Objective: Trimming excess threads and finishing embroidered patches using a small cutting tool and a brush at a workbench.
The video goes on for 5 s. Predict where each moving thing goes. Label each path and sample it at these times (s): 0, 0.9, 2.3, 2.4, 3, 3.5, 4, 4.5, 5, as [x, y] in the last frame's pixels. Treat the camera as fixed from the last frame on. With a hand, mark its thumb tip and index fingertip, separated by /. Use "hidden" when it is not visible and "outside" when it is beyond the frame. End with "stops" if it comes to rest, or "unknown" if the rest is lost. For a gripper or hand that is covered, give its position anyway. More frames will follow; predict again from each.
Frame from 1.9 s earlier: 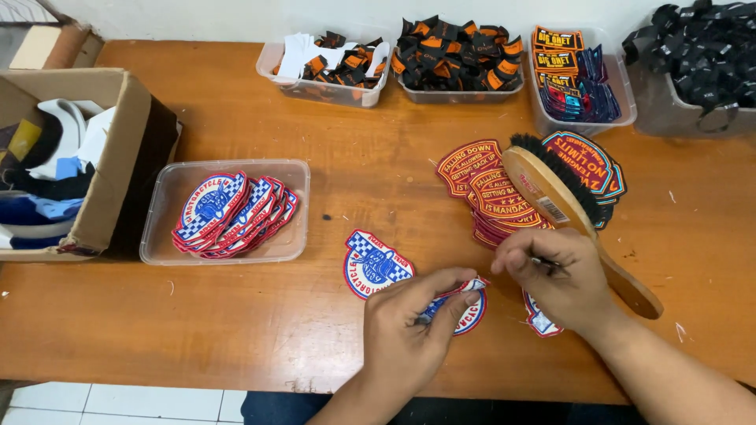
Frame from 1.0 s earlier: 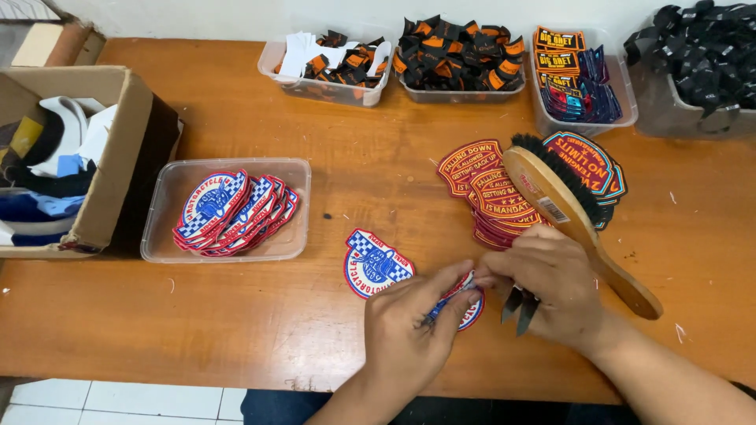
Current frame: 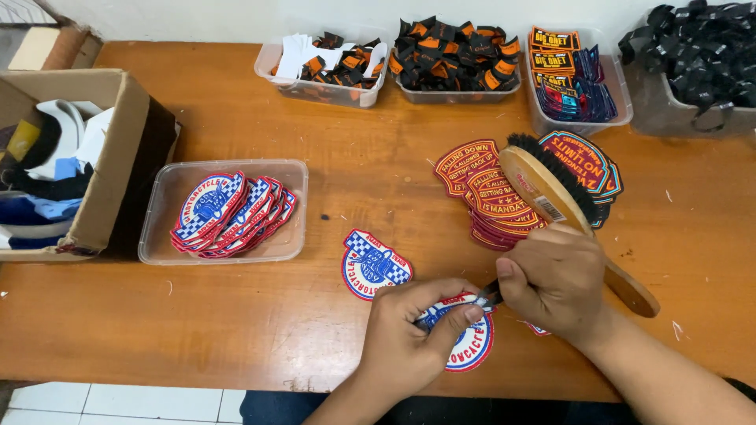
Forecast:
round red, white and blue motorcycle patch: [461, 331] [461, 330] [458, 309] [457, 306] [457, 295] [459, 298] [460, 298] [458, 296] [461, 306]
small black thread snips: [493, 293] [499, 289] [537, 271] [540, 273] [531, 243] [489, 265] [488, 265] [485, 264] [492, 270]
left hand: [478, 305]/[478, 297] [479, 305]/[484, 302] [455, 282]/[468, 258] [473, 296]/[469, 259] [469, 291]/[457, 266] [466, 290]/[458, 249] [468, 294]/[462, 266] [467, 291]/[461, 265] [467, 293]/[464, 271]
right hand: [504, 259]/[526, 284] [515, 254]/[531, 284] [479, 277]/[481, 273] [482, 279]/[483, 276] [565, 252]/[497, 232] [494, 277]/[477, 245] [488, 276]/[481, 243] [482, 274]/[483, 243] [493, 279]/[486, 251]

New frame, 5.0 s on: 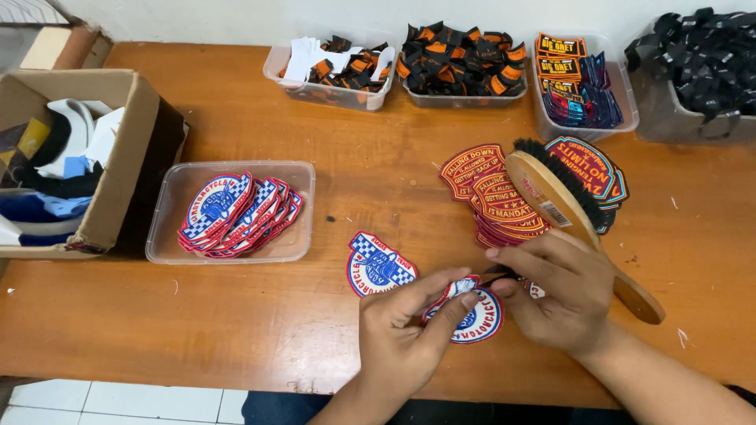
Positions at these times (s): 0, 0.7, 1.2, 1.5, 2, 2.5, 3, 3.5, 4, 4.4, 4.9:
round red, white and blue motorcycle patch: [465, 309] [465, 310] [464, 314] [463, 313] [463, 313] [464, 310] [464, 308] [469, 308] [468, 324] [447, 329] [416, 312]
small black thread snips: [497, 274] [483, 278] [483, 277] [487, 278] [483, 278] [486, 277] [522, 268] [540, 263] [522, 286] [486, 293] [452, 305]
left hand: [472, 297]/[469, 275] [471, 296]/[467, 273] [470, 297]/[467, 274] [470, 296]/[466, 274] [469, 296]/[465, 272] [469, 295]/[465, 274] [471, 295]/[467, 272] [466, 288]/[459, 251] [474, 337]/[460, 283] [448, 348]/[433, 297] [418, 320]/[393, 275]
right hand: [498, 283]/[491, 256] [491, 287]/[482, 259] [485, 284]/[486, 261] [490, 283]/[484, 263] [484, 285]/[481, 262] [486, 283]/[481, 260] [528, 282]/[498, 258] [504, 279]/[516, 280] [484, 282]/[482, 289] [455, 296]/[458, 306] [450, 320]/[433, 283]

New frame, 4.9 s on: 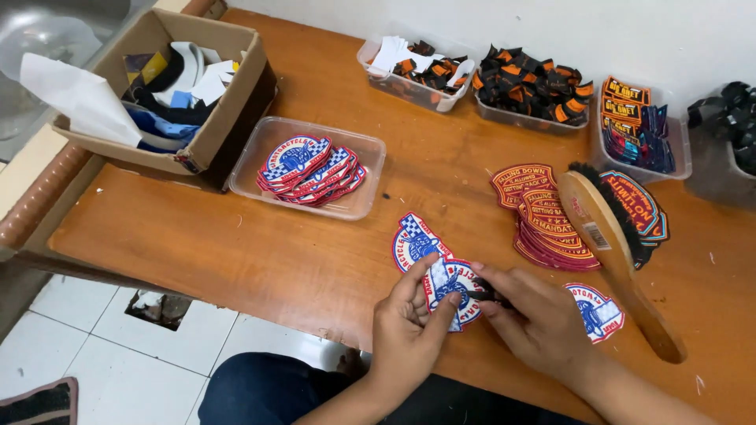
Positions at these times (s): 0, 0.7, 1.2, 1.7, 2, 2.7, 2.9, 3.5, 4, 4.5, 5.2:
round red, white and blue motorcycle patch: [454, 293] [434, 282] [431, 276] [434, 278] [437, 281] stops
small black thread snips: [490, 293] [466, 273] [465, 295] [463, 298] [461, 301] [458, 298] [455, 297] [453, 299] stops
left hand: [455, 299]/[438, 256] [436, 290]/[422, 249] [414, 285]/[418, 250] [422, 291]/[421, 255] [425, 293]/[423, 257] [426, 295]/[421, 259] [427, 297]/[423, 261] [419, 297]/[418, 260] [419, 298]/[418, 260] [422, 298]/[420, 259] [426, 297]/[421, 259]
right hand: [485, 306]/[476, 269] [460, 288]/[459, 246] [454, 308]/[460, 271] [454, 309]/[458, 274] [452, 301]/[449, 280] [445, 301]/[448, 278] [445, 300]/[445, 280] [442, 308]/[440, 276] [445, 306]/[437, 282] [442, 306]/[439, 278] [442, 309]/[437, 292]

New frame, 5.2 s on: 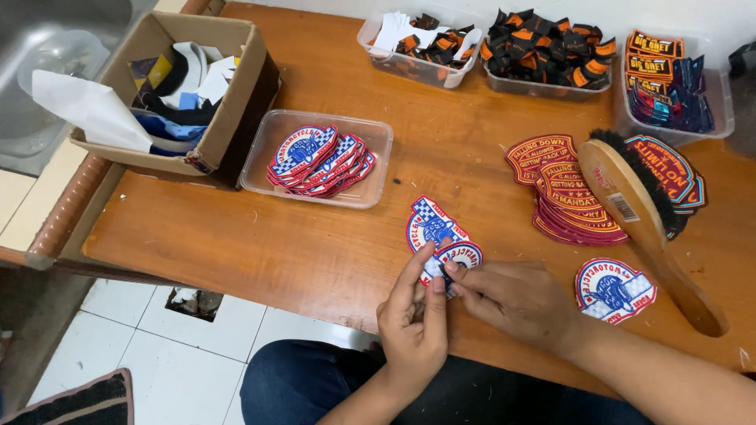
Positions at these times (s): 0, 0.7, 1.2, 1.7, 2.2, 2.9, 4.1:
round red, white and blue motorcycle patch: [450, 268] [450, 289] [455, 293] [455, 298] [457, 302] [461, 298] [453, 290]
small black thread snips: [463, 281] [503, 278] [476, 287] [505, 267] [510, 251] [518, 238] [485, 268]
left hand: [438, 284]/[431, 245] [440, 280]/[424, 243] [450, 282]/[436, 243] [461, 280]/[457, 264] [434, 276]/[443, 258] [443, 279]/[445, 260] [457, 288]/[445, 256]
right hand: [456, 293]/[451, 276] [460, 277]/[464, 266] [470, 280]/[467, 273] [474, 266]/[472, 272] [478, 256]/[474, 252] [493, 233]/[486, 249] [475, 278]/[457, 252]

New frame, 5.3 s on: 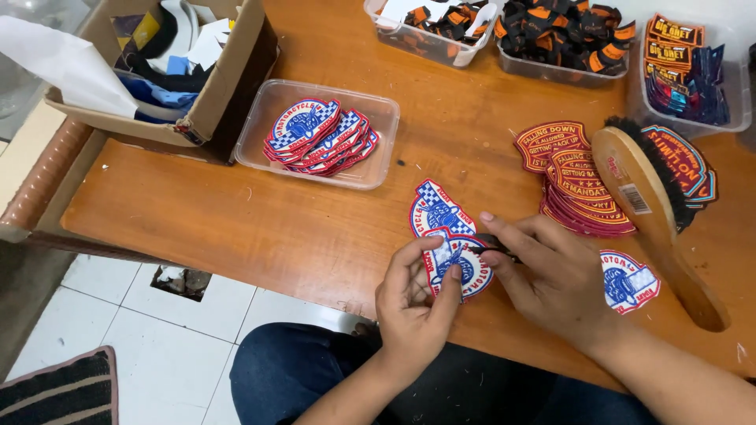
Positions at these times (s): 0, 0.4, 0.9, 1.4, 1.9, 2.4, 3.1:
small black thread snips: [491, 244] [480, 251] [474, 249] [466, 254] [465, 253] [503, 257] [500, 256]
left hand: [457, 272]/[441, 243] [457, 272]/[445, 251] [456, 273]/[443, 255] [451, 273]/[434, 254] [449, 275]/[433, 256] [455, 264]/[450, 247] [437, 258]/[445, 262]
right hand: [488, 254]/[485, 218] [479, 255]/[471, 230] [475, 262]/[471, 230] [473, 267]/[472, 237] [478, 272]/[466, 249] [474, 268]/[487, 214] [476, 268]/[482, 229]

